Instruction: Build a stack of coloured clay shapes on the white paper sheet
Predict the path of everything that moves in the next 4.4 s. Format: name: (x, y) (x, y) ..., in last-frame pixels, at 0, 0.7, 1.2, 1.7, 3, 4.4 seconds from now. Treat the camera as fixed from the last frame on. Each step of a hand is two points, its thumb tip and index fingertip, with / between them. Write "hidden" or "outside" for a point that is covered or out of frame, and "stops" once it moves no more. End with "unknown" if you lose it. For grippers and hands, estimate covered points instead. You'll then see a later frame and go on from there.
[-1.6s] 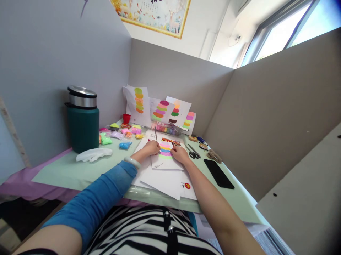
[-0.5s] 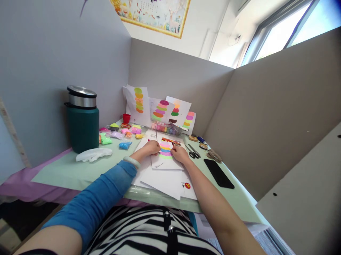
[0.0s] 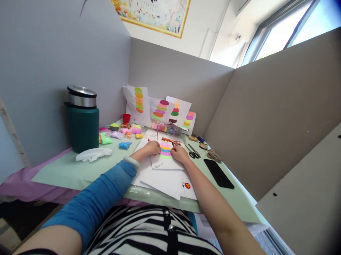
thin grey clay sculpting tool: (158, 140) (158, 140) (157, 139) (155, 142) hidden (150, 137)

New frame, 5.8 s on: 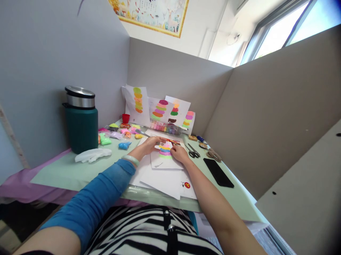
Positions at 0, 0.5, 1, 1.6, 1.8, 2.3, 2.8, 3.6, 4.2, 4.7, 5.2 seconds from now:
white paper sheet with pastel clay stack: (165, 155) (165, 155) (165, 155) (163, 157) (163, 157) (163, 157) (163, 157) (165, 157) (167, 146) (173, 131) (183, 134)
thin grey clay sculpting tool: (149, 137) (149, 136) (152, 135) (151, 135) (152, 136) (149, 132) (150, 137) (149, 139) (148, 141) (134, 127) (143, 131)
left hand: (163, 141)/(167, 141) (159, 144)/(165, 142) (159, 142)/(162, 141) (158, 141)/(159, 142) (159, 142)/(159, 142) (159, 133)/(159, 136) (148, 124)/(156, 134) unknown
right hand: (172, 150)/(171, 152) (172, 150)/(171, 152) (176, 146)/(175, 147) (175, 149)/(174, 150) (174, 151)/(173, 151) (177, 147)/(176, 148) (176, 148)/(175, 150) (174, 149)/(173, 152) (175, 141)/(174, 144) (181, 133)/(177, 135) (193, 133)/(186, 135)

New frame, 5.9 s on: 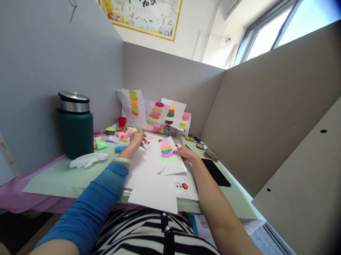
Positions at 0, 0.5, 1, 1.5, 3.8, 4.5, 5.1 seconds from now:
white paper sheet with pastel clay stack: (169, 156) (159, 166) (158, 164) (158, 167) (159, 165) (159, 168) (158, 169)
thin grey clay sculpting tool: (139, 140) (139, 146) (142, 150) (145, 148) (150, 140) (147, 141) (145, 137)
blank white paper sheet: (155, 183) (155, 183) (155, 183) (153, 196) (156, 185) (154, 187) (154, 187)
left hand: (142, 130)/(146, 136) (149, 136)/(148, 141) (154, 142)/(149, 144) (153, 141)/(150, 147) (155, 138)/(153, 144) (152, 136)/(152, 142) (149, 131)/(152, 140)
right hand: (174, 151)/(176, 153) (173, 152)/(176, 158) (174, 165)/(172, 163) (174, 165)/(173, 163) (174, 145)/(173, 149) (175, 153)/(171, 151) (172, 151)/(171, 153)

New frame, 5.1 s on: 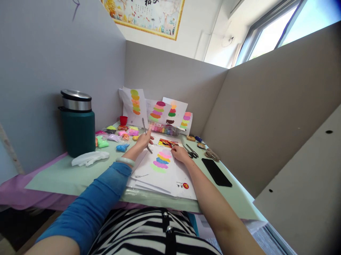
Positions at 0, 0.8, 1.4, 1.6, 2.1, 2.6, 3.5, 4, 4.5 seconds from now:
left hand: (151, 130)/(153, 140) (154, 139)/(150, 145) (153, 142)/(150, 147) (153, 139)/(150, 145) (153, 145)/(152, 148) (151, 147)/(152, 149) (154, 149)/(154, 151) stops

